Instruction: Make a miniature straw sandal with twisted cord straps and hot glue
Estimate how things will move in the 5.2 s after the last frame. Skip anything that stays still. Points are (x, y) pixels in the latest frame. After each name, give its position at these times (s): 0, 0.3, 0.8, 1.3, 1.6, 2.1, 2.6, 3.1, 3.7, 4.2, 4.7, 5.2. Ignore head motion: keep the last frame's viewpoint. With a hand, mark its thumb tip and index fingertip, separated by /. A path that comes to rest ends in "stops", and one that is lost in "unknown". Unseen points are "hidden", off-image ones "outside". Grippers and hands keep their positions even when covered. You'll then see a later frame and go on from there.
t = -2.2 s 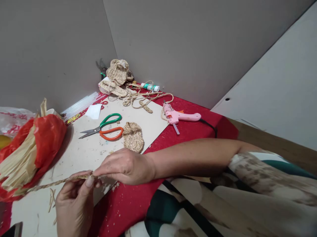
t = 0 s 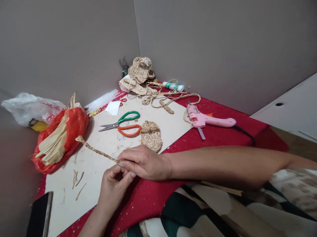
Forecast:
short braided straw cord: (101, 153) (101, 151) (100, 157) (101, 162) (117, 160) (149, 139) (146, 141) (151, 149) (154, 151) (154, 150) (152, 149) (152, 148)
left hand: (134, 169)/(131, 179) (135, 170)/(131, 178) (85, 160)/(77, 150) (80, 166)/(79, 161) (103, 171)/(104, 165) (127, 148)/(134, 145) (128, 146)/(133, 140) (139, 152)/(144, 144) (142, 150)/(148, 144) (145, 149)/(148, 143) (142, 150)/(147, 143) (143, 147)/(143, 145)
right hand: (120, 166)/(119, 168) (120, 165)/(119, 167) (120, 168)/(122, 172) (123, 164)/(127, 171) (136, 157)/(141, 168) (170, 146)/(165, 148) (167, 142)/(166, 146) (163, 142)/(166, 148) (165, 144)/(165, 150) (165, 144)/(163, 150) (166, 142)/(167, 149) (164, 138)/(162, 142)

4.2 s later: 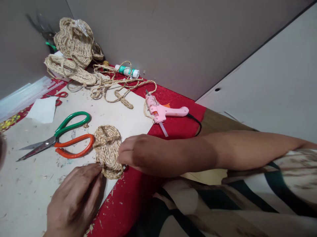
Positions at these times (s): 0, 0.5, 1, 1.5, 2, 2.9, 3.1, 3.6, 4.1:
left hand: (101, 178)/(103, 167) (95, 184)/(100, 173) (97, 177)/(97, 173) (98, 177)/(99, 174) (98, 176)/(99, 174) (96, 172)/(98, 168) (97, 172)/(99, 168) (97, 171)/(100, 167) (97, 170)/(100, 163)
right hand: (127, 160)/(126, 168) (126, 158)/(130, 167) (124, 152)/(122, 161) (126, 155)/(123, 163) (126, 155)/(123, 164) (124, 152)/(120, 160) (123, 150)/(120, 159) (126, 149)/(123, 159) (126, 153)/(127, 162)

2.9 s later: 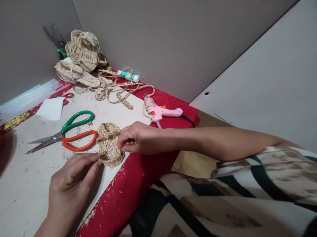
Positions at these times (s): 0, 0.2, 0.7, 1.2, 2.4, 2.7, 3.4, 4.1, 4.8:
short braided straw cord: (112, 163) (113, 163) (113, 163) (113, 163) (115, 166) (113, 159) (111, 156) (111, 158) (112, 160)
left hand: (99, 163)/(101, 159) (100, 163)/(102, 159) (100, 162)/(103, 159) (100, 162)/(103, 155) (105, 169)/(107, 157) (103, 164)/(104, 158) (103, 164)/(104, 161) (102, 163)/(105, 163) (102, 166)/(106, 160)
right hand: (124, 146)/(121, 153) (124, 145)/(121, 152) (126, 145)/(124, 153) (127, 148)/(127, 155) (123, 152)/(126, 157) (124, 151)/(125, 155) (124, 151)/(123, 156) (122, 153)/(120, 156) (120, 154)/(121, 157)

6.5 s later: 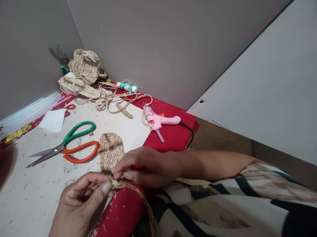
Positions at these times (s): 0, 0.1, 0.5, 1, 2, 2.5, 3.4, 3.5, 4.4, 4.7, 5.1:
short braided straw cord: (141, 194) (141, 195) (130, 191) (114, 195) (119, 182) (119, 186) (115, 188) (115, 188) (98, 194) (94, 204) (98, 197)
left hand: (111, 185)/(108, 183) (111, 185)/(107, 183) (105, 183)/(99, 168) (74, 172)/(80, 193) (101, 184)/(94, 194) (104, 186)/(100, 195) (113, 184)/(113, 175) (108, 181)/(107, 180) (98, 179)/(98, 180) (100, 180)/(99, 184) (103, 183)/(101, 192)
right hand: (128, 180)/(114, 180) (124, 182)/(114, 178) (100, 197)/(108, 180) (93, 183)/(101, 171) (97, 191)/(99, 183) (94, 198)/(103, 190) (88, 172)/(69, 175) (87, 171)/(71, 172) (94, 180)/(101, 175) (97, 186)/(101, 178) (102, 192)/(101, 185)

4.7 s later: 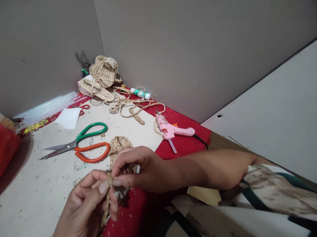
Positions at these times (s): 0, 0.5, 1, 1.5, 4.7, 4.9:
short braided straw cord: (107, 205) (111, 199) (115, 185) (108, 200) (127, 171) (131, 164)
left hand: (113, 181)/(110, 186) (117, 185)/(112, 194) unknown
right hand: (112, 187)/(115, 180) (117, 195)/(114, 187) (115, 187)/(114, 180) (117, 179)/(113, 180) (128, 144)/(115, 136) (129, 148)/(116, 140)

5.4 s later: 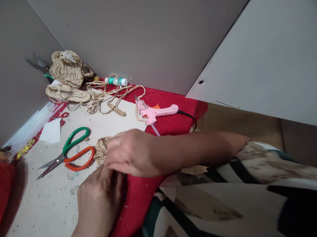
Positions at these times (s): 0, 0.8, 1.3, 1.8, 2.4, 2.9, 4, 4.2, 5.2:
short braided straw cord: (117, 165) (116, 167) (110, 173) (119, 167) (111, 173) (108, 179) (108, 183) (109, 183) (110, 177)
left hand: (116, 170)/(116, 176) (118, 172)/(121, 171) (103, 180)/(109, 177) (118, 171)/(123, 173) (91, 194)/(100, 174) (100, 191)/(102, 183) (95, 185)/(100, 178) (100, 187)/(103, 177) (102, 180)/(96, 166)
right hand: (109, 164)/(109, 166) (123, 171)/(122, 171) (125, 169)/(124, 169) (120, 173)/(124, 169) (121, 173)/(125, 170) (120, 173)/(126, 170) (123, 174)/(123, 170) (123, 168)/(123, 170) (118, 166)/(115, 165)

